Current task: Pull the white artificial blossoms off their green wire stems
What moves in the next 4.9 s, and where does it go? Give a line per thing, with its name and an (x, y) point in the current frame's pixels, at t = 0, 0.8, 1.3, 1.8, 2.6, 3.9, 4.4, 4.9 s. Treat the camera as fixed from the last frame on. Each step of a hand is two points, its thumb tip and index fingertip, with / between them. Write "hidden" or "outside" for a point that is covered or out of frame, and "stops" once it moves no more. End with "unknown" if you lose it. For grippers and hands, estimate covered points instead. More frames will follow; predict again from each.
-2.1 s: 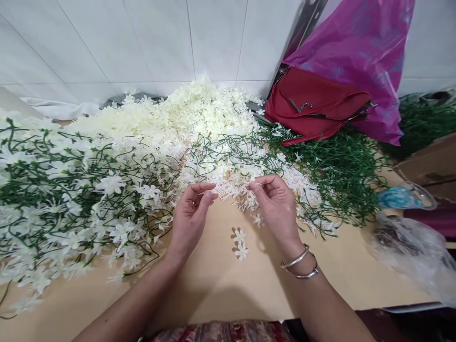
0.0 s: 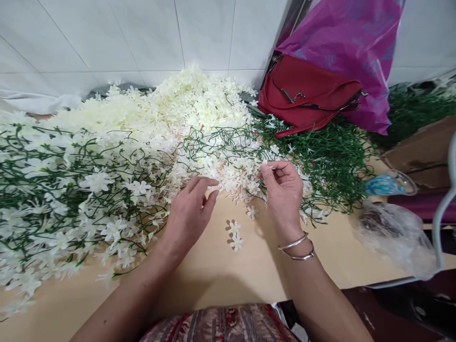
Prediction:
white artificial blossom: (268, 167) (270, 167) (273, 165) (268, 166) (263, 167) (261, 169) stops
left hand: (215, 192)/(218, 188) (227, 189)/(227, 180) (209, 178)/(211, 179) (215, 181)/(216, 179) (223, 151)/(223, 153) (207, 174)/(209, 167) (228, 193)/(229, 187) (224, 188)/(226, 185)

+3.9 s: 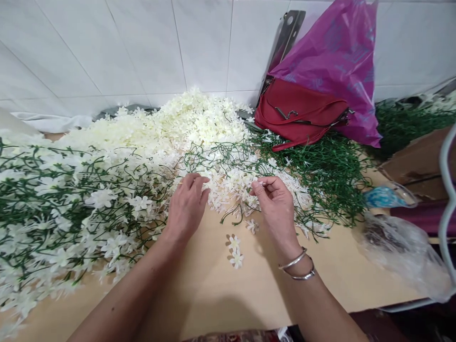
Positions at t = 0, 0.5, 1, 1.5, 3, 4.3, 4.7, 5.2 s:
green wire stem: (232, 214) (232, 214) (232, 214) (232, 214) (234, 204) (204, 209) (207, 206) (213, 211)
white artificial blossom: (259, 182) (258, 183) (257, 183) (257, 183) (257, 182) (226, 199) (222, 209) (230, 208)
left hand: (207, 187)/(209, 181) (228, 206)/(229, 201) (224, 201)/(226, 198) (221, 194)/(222, 195) (229, 199)/(230, 201) (206, 204)/(209, 210) (197, 200)/(204, 209) (214, 207)/(214, 217)
right hand: (253, 182)/(257, 183) (252, 182)/(255, 184) (251, 182)/(254, 184) (251, 183)/(255, 185) (251, 182)/(255, 185) (224, 200)/(228, 201) (220, 211)/(221, 211) (227, 207)/(230, 208)

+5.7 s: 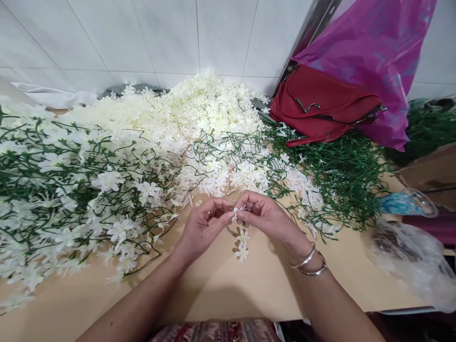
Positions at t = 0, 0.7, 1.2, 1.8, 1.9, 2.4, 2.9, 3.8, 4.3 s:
green wire stem: (229, 220) (222, 218) (224, 224) (221, 217) (221, 217) (223, 223) (224, 225) (223, 230) (223, 229)
left hand: (234, 214)/(232, 208) (222, 201)/(217, 206) (227, 207)/(229, 199) (227, 205)/(226, 201) (226, 205)/(226, 201) (227, 208)/(228, 206) (228, 209)/(229, 213) stops

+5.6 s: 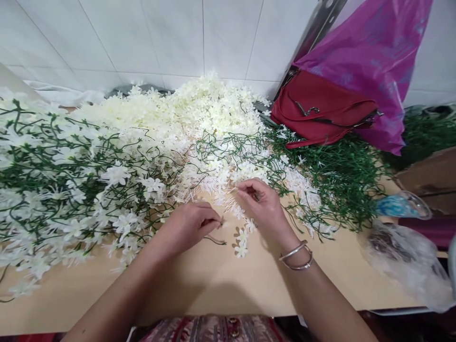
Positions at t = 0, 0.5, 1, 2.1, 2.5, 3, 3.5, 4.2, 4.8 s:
green wire stem: (209, 237) (203, 239) (203, 239) (203, 239) (203, 239) (208, 232) (213, 224) (216, 230) (216, 228)
white artificial blossom: (222, 222) (217, 230) (217, 230) (217, 230) (217, 230) (220, 220) (223, 211) hidden hidden
white artificial blossom: hidden (221, 194) (222, 187) (233, 197) (242, 191) (248, 188) (230, 206) (225, 214) (227, 211)
left hand: (218, 220)/(220, 226) (213, 197)/(219, 196) (219, 185)/(222, 186) (230, 198)/(226, 188) (221, 199)/(223, 196) (223, 232)/(222, 237) (220, 206)/(218, 206) (222, 213)/(221, 218) (222, 212)/(222, 211)
right hand: (237, 190)/(235, 190) (244, 190)/(240, 192) (239, 193)/(236, 195) (235, 196)/(233, 197) (241, 191)/(245, 192) (248, 186)/(252, 187) (230, 205)/(231, 205) (225, 210)/(227, 214) (226, 208)/(229, 210)

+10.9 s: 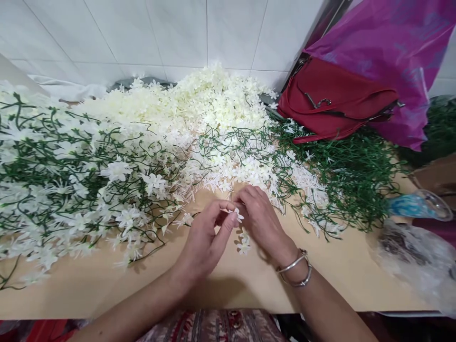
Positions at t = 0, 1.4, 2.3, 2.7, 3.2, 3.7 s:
white artificial blossom: (237, 216) (229, 193) (229, 192) (230, 192) (236, 194) (249, 184)
left hand: (231, 213)/(234, 213) (231, 195)/(229, 195) (227, 195)/(229, 196) (228, 194)/(231, 194) (231, 199)/(235, 196) (227, 182)/(231, 174)
right hand: (237, 200)/(233, 207) (236, 195)/(232, 197) (235, 195)/(234, 200) (233, 196)/(232, 198) (233, 196)/(234, 191) (252, 185)/(253, 187)

